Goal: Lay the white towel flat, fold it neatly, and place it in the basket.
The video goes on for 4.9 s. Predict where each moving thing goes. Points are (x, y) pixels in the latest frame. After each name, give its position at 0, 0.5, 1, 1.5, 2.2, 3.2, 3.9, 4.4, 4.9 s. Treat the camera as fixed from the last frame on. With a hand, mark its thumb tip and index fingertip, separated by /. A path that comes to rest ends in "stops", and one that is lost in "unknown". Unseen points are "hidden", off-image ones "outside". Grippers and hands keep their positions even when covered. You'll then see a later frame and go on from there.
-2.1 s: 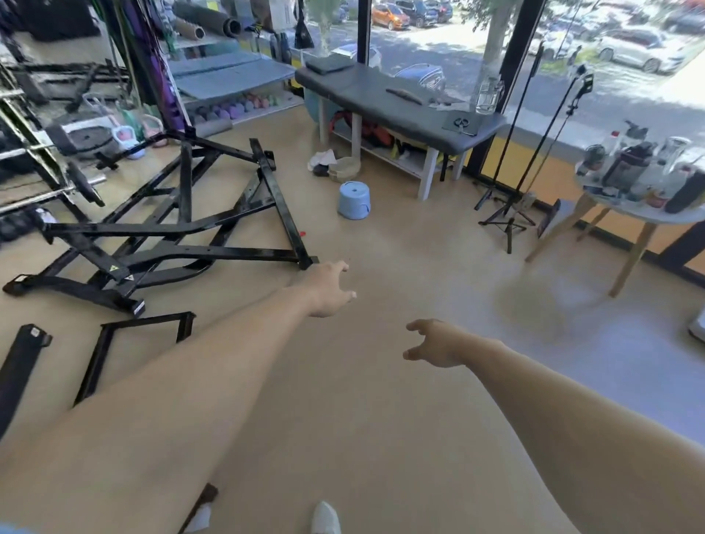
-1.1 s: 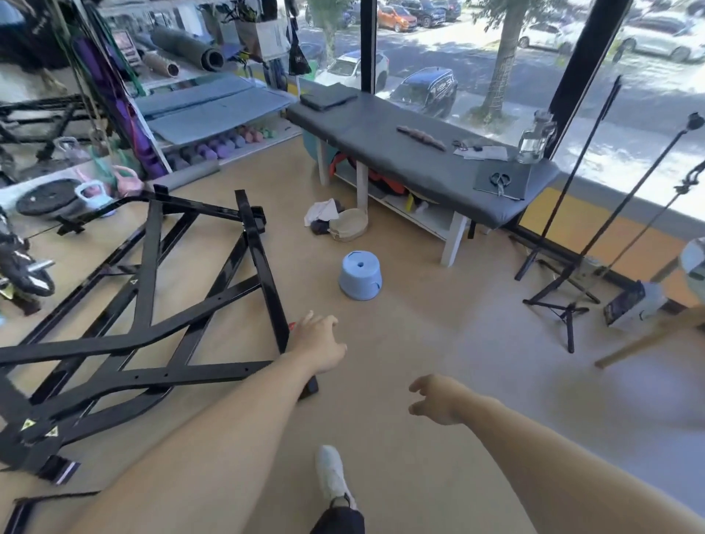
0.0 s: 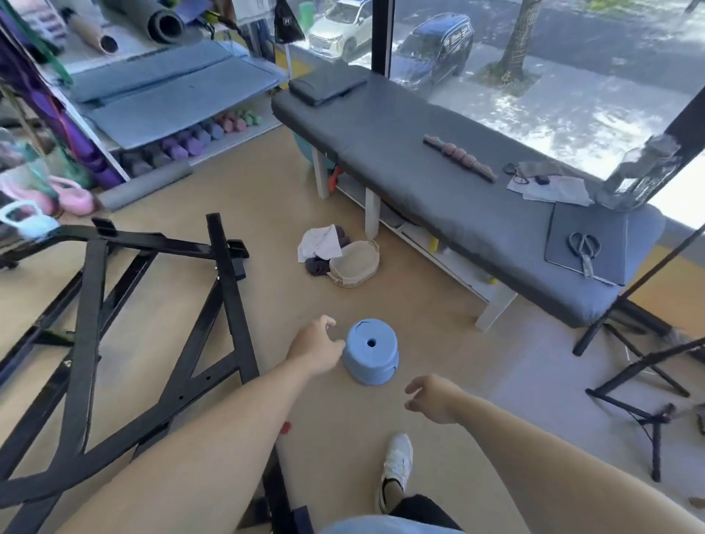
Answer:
white towel: (319, 243) (319, 243) (319, 243) (319, 243) (319, 243) (327, 244) (363, 219) (397, 197) (429, 203)
left hand: (341, 340)/(334, 322) (330, 265)/(320, 256) (297, 210)/(295, 205) (279, 189)/(281, 186) (322, 171)/(321, 171) (320, 223)/(322, 219) (365, 196)/(365, 195) (370, 196)/(375, 194) (378, 157)/(374, 153)
right hand: (406, 407)/(408, 396) (381, 294)/(379, 292) (338, 234)/(340, 235) (342, 201)/(345, 201) (359, 176)/(358, 177) (332, 245)/(335, 246) (363, 183)/(367, 184) (436, 159)/(433, 163) (484, 182)/(483, 184)

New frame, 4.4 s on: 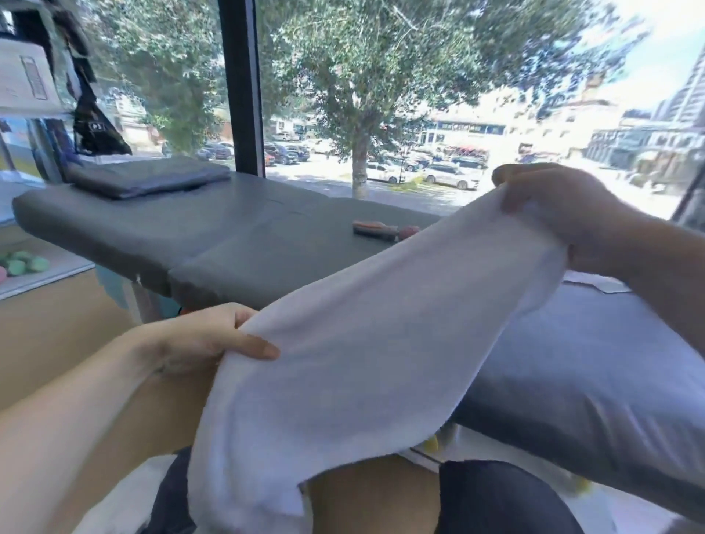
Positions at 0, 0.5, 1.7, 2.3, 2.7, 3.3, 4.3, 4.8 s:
white towel: (374, 347) (434, 343) (416, 340) (413, 334) (417, 322) (407, 328) (395, 327) (401, 317)
left hand: (278, 364)/(293, 352) (276, 257)/(264, 249) (316, 260)/(303, 247) (297, 237)/(291, 241) (482, 308)/(481, 293) (302, 265)/(285, 254) (321, 234)/(327, 227) (279, 271)/(272, 255)
right hand: (500, 190)/(501, 204) (553, 268)/(557, 272) (479, 285)/(474, 271) (514, 303)/(511, 285) (476, 283)/(474, 264) (446, 287)/(451, 268) (348, 269)/(353, 253) (443, 279)/(441, 267)

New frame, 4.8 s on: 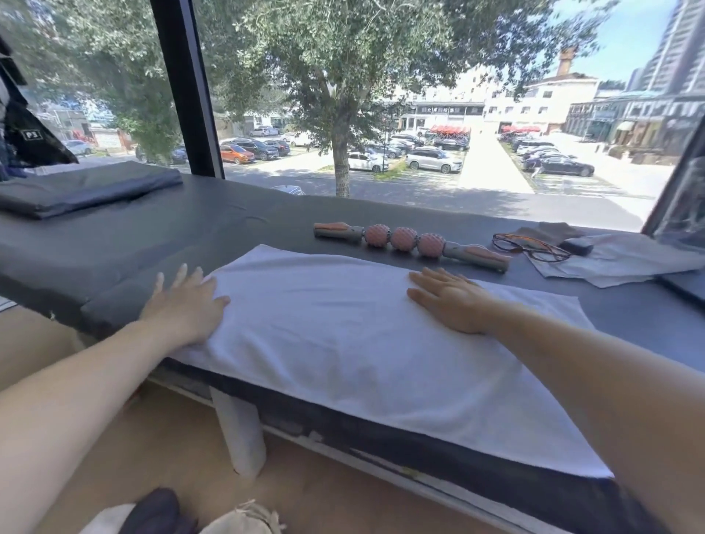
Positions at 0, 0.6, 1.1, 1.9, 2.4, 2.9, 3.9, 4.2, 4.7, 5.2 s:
white towel: (369, 336) (376, 334) (407, 345) (385, 341) (341, 352) (338, 356) (346, 358) (347, 360) (338, 363) (340, 346)
left hand: (219, 294)/(212, 274) (629, 502)/(611, 419) outside/(696, 460) (248, 328)/(268, 347) (187, 356)/(210, 350) (171, 365)/(191, 363) (190, 331)/(191, 324) (201, 300)/(199, 298) (236, 282)/(228, 289) (249, 272)/(229, 248)
right hand: (412, 289)/(411, 272) (548, 301)/(565, 304) (622, 327)/(628, 319) (355, 222)/(358, 219) (308, 248)/(319, 261) (308, 246)/(317, 255) (329, 257)/(324, 253) (363, 273)/(361, 268) (369, 282)/(381, 274) (389, 265)/(387, 261)

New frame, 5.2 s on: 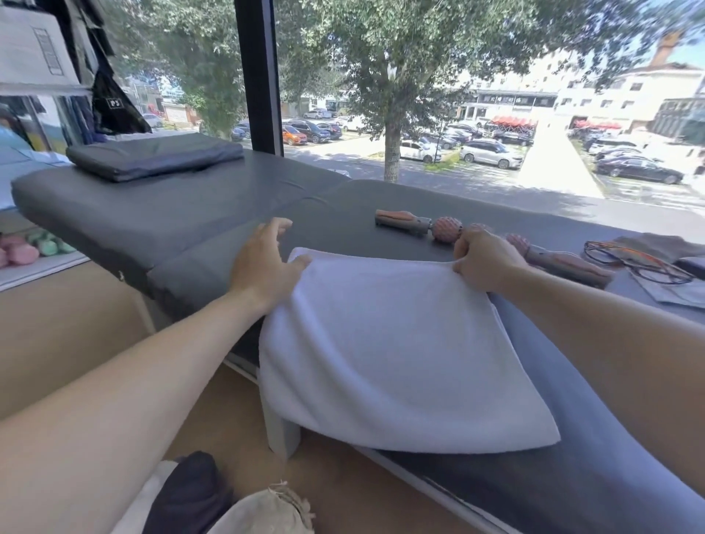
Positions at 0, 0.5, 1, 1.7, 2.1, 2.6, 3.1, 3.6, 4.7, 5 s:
white towel: (397, 347) (401, 347) (391, 330) (391, 347) (385, 335) (415, 355) (401, 332) (400, 336) (426, 321) (426, 321)
left hand: (310, 256)/(291, 228) (371, 323)/(363, 291) (429, 443)/(426, 344) (294, 418)/(333, 364) (279, 352)/(281, 364) (280, 296)/(292, 326) (298, 284)/(276, 302) (319, 322)/(274, 319) (401, 267)/(400, 245) (399, 302)/(384, 272)
right hand: (460, 265)/(459, 260) (446, 277)/(469, 279) (419, 323)/(403, 298) (452, 463)/(419, 399) (507, 373)/(485, 371) (499, 315)/(506, 313) (463, 284)/(468, 282) (460, 309)/(489, 317) (420, 290)/(410, 268) (407, 320)/(406, 285)

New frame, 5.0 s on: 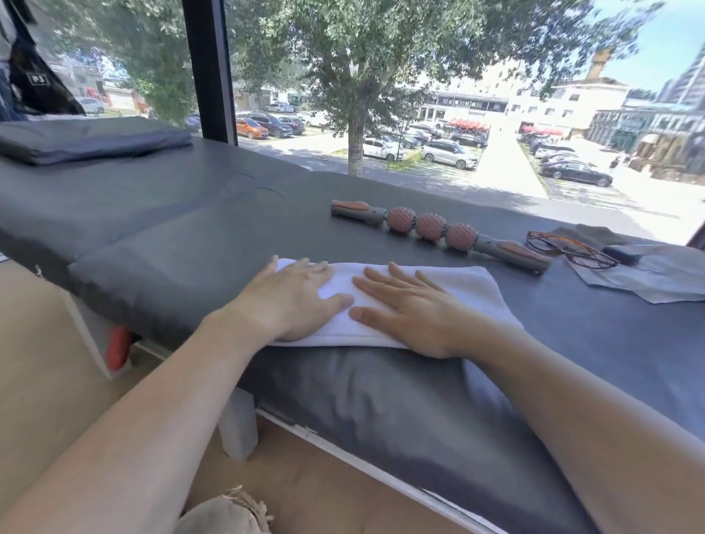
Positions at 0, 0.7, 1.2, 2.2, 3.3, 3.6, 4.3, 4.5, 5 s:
white towel: (380, 303) (389, 304) (385, 307) (368, 312) (385, 312) (385, 312) (412, 304) (402, 300) (439, 304)
left hand: (350, 290)/(336, 261) (289, 281)/(259, 293) (292, 263)/(277, 258) (306, 295)/(302, 301) (345, 266)/(352, 256) (378, 309)/(344, 266) (405, 277)/(398, 240) (433, 316)/(413, 272) (448, 325)/(422, 284)
right hand: (357, 308)/(358, 273) (461, 280)/(486, 283) (418, 305)/(414, 267) (406, 322)/(392, 302) (387, 293)/(385, 272) (430, 296)/(445, 279) (465, 263)/(466, 276) (473, 292)/(481, 252) (477, 288)/(497, 283)

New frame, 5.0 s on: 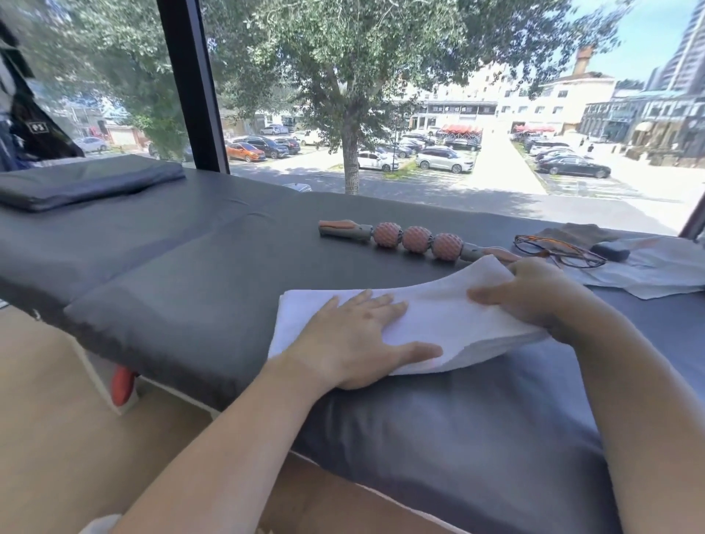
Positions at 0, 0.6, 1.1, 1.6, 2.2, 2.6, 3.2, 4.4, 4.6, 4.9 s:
white towel: (413, 323) (340, 333) (346, 336) (352, 337) (359, 339) (359, 339) (366, 338) (346, 305) (345, 308) (341, 314)
left hand: (430, 341)/(406, 299) (300, 282)/(311, 269) (313, 286)/(298, 270) (333, 280)/(350, 267) (337, 303)/(341, 280) (341, 309)/(338, 281) (336, 316)/(316, 284) (332, 287)/(336, 274) (324, 308)/(327, 279) (314, 315)/(321, 284)
right hand: (459, 299)/(482, 292) (321, 272)/(324, 216) (339, 274)/(331, 244) (321, 338)/(354, 280) (385, 290)/(389, 267) (364, 312)/(373, 282) (374, 296)/(407, 293) (377, 292)/(369, 290) (382, 299)/(371, 279) (387, 306)/(368, 280)

